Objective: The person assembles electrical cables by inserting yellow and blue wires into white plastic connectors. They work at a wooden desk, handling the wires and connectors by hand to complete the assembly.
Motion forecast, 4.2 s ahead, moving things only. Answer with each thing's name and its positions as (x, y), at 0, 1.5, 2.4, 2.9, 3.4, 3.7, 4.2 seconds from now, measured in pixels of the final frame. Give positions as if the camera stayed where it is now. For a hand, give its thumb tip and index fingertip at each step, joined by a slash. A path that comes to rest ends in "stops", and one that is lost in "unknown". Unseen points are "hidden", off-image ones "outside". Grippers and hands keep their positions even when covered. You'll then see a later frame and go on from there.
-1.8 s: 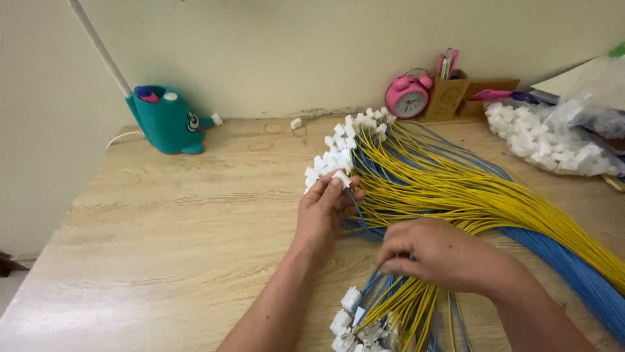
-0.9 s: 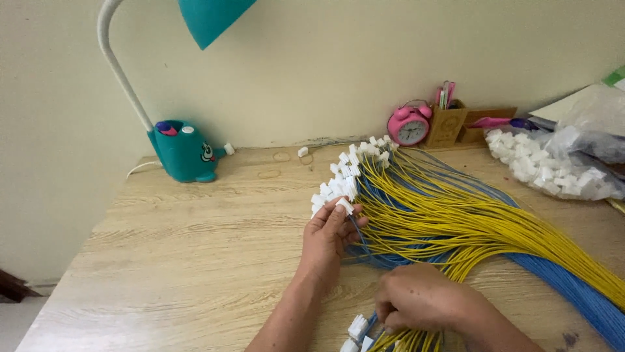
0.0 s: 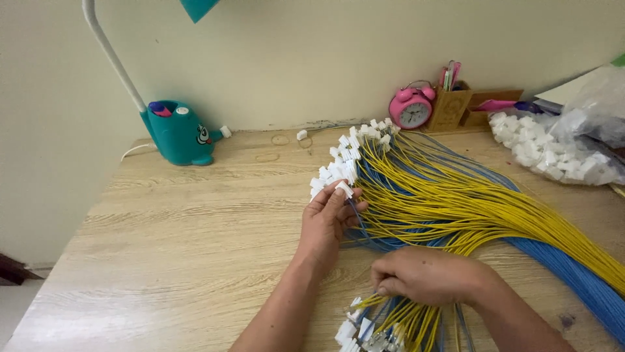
yellow wire with metal terminal: (371, 298) (393, 193) (389, 194) (391, 189) (371, 210) stops
right hand: (381, 291)/(385, 294) (395, 203)/(388, 208) (392, 201)/(391, 209) (402, 191)/(401, 205) (386, 209)/(401, 222) (387, 209)/(399, 221) (384, 209)/(394, 221)

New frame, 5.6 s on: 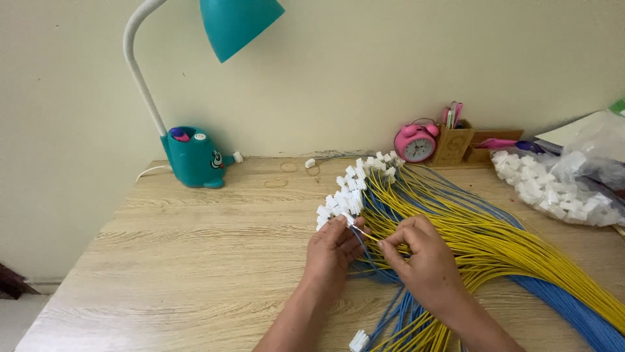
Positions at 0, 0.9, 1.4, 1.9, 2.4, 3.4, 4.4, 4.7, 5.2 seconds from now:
white connector with blue wire: (348, 220) (347, 220) (348, 220) (353, 220) (360, 224) (362, 230) (346, 216) (346, 221) hidden
left hand: (345, 217)/(348, 221) (343, 218)/(347, 221) (344, 216)/(345, 222) (349, 220)/(354, 222) (359, 225)/(363, 222) (360, 229)/(371, 234) (348, 220)/(342, 216) (342, 225)/(335, 210) (345, 224)/(345, 210)
right hand: (383, 245)/(391, 249) (383, 244)/(388, 249) (381, 244)/(389, 248) (377, 239)/(379, 235) (378, 239)/(384, 243) (375, 245)/(381, 247) (378, 299)/(379, 299) (383, 302)/(384, 303) (372, 331)/(376, 322)

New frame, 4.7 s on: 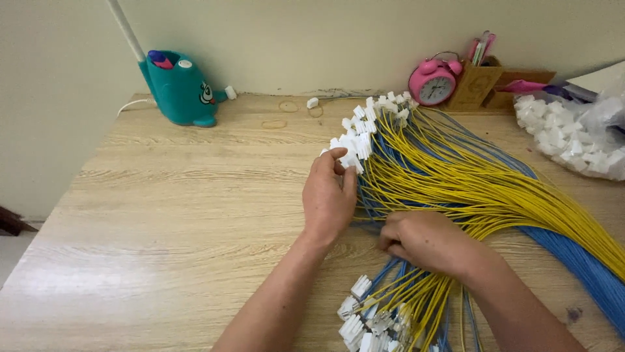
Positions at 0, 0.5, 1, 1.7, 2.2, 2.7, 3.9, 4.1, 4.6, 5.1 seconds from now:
white connector with blue wire: (361, 286) (361, 286) (369, 222) (383, 177) (374, 174) (374, 177) stops
yellow wire with metal terminal: hidden hidden hidden hidden (368, 303) (386, 198) (407, 179) (405, 180) (402, 189) (401, 189)
left hand: (350, 169)/(342, 152) (353, 167)/(355, 152) (358, 164)/(361, 155) (384, 178)/(386, 178) (371, 172)/(378, 161) (370, 177)/(372, 167) (370, 182)/(371, 169) stops
right hand: (387, 249)/(389, 249) (376, 276)/(380, 267) (374, 232)/(375, 224) (401, 205)/(404, 192) (374, 301)/(373, 298) (393, 202)/(387, 207) (412, 184)/(412, 187) (412, 184)/(413, 189) (410, 190)/(412, 203) (409, 189)/(413, 203)

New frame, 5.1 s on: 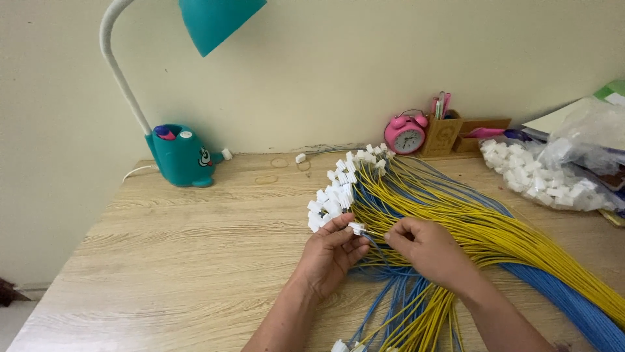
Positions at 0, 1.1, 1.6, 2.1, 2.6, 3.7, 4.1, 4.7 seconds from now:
white connector with blue wire: (340, 346) (340, 346) (340, 346) (340, 346) (340, 346) (340, 346) (340, 346) (331, 316)
yellow wire with metal terminal: (380, 236) (377, 236) (375, 235) (372, 235) (372, 236) (367, 234) hidden hidden
right hand: (386, 235)/(392, 248) (385, 238)/(398, 249) (381, 233)/(384, 240) (375, 238)/(374, 239) (376, 241)/(380, 248) (379, 233)/(374, 235) (363, 329)/(359, 328) (360, 306)/(359, 309)

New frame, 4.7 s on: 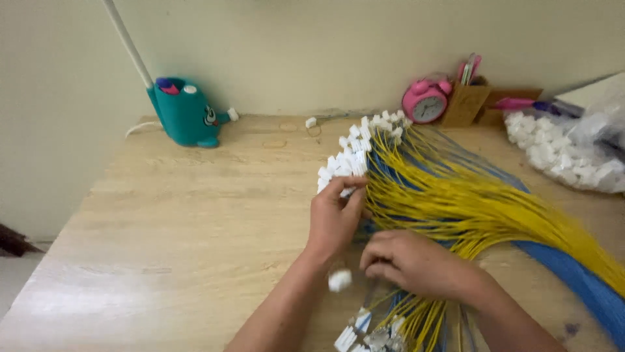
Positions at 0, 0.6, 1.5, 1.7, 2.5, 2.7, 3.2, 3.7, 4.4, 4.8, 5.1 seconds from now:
white connector with blue wire: (340, 281) (372, 183) (366, 183) (362, 181) (359, 182) (359, 181) (358, 183) stops
yellow wire with metal terminal: hidden hidden (372, 305) (371, 294) (392, 201) (392, 200) (386, 197) (384, 199) (386, 199) (390, 191) (384, 197)
left hand: (363, 188)/(367, 185) (369, 187)/(367, 182) (360, 180)/(368, 174) (355, 180)/(365, 171) (352, 180)/(356, 173) (351, 180)/(355, 172) (351, 180)/(354, 176) (350, 181)/(356, 177) (353, 181)/(353, 177) (351, 183)/(357, 180) (351, 183)/(358, 179)
right hand: (369, 273)/(368, 276) (392, 215)/(393, 216) (379, 311)/(376, 302) (376, 296)/(376, 297) (398, 202)/(399, 220) (397, 202)/(395, 219) (399, 206)/(402, 212) (398, 205)/(400, 217) (398, 207)/(398, 216) (399, 196)/(398, 202) (391, 203)/(391, 208)

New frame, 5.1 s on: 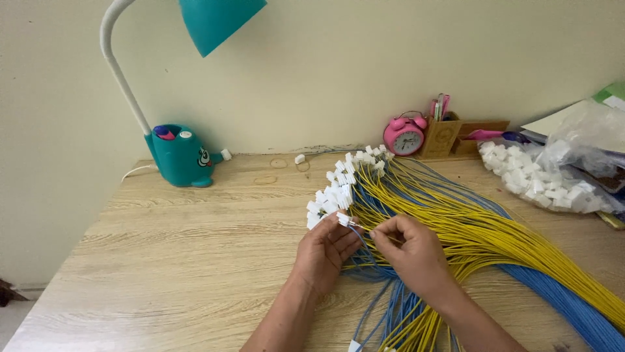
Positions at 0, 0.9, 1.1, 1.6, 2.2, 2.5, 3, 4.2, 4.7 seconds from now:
white connector with blue wire: (345, 219) (346, 218) (347, 219) (352, 222) (355, 227) (358, 223) (345, 220) hidden hidden
white connector with blue wire: (354, 346) (354, 346) (354, 346) (354, 346) (354, 346) (354, 346) (354, 346) (352, 228) (352, 228)
left hand: (337, 217)/(344, 212) (338, 215)/(344, 213) (340, 216)/(342, 214) (347, 218)/(349, 219) (349, 223)/(353, 221) (351, 222)/(352, 214) (339, 216)/(343, 211) (355, 227)/(353, 212) (353, 226)/(353, 214)
right hand: (374, 234)/(374, 240) (375, 237)/(379, 239) (376, 235)/(379, 242) (370, 237)/(374, 235) (369, 239)/(372, 238) (371, 233)/(371, 228) (364, 321)/(364, 321) (389, 306)/(398, 302) (394, 336)/(389, 336)

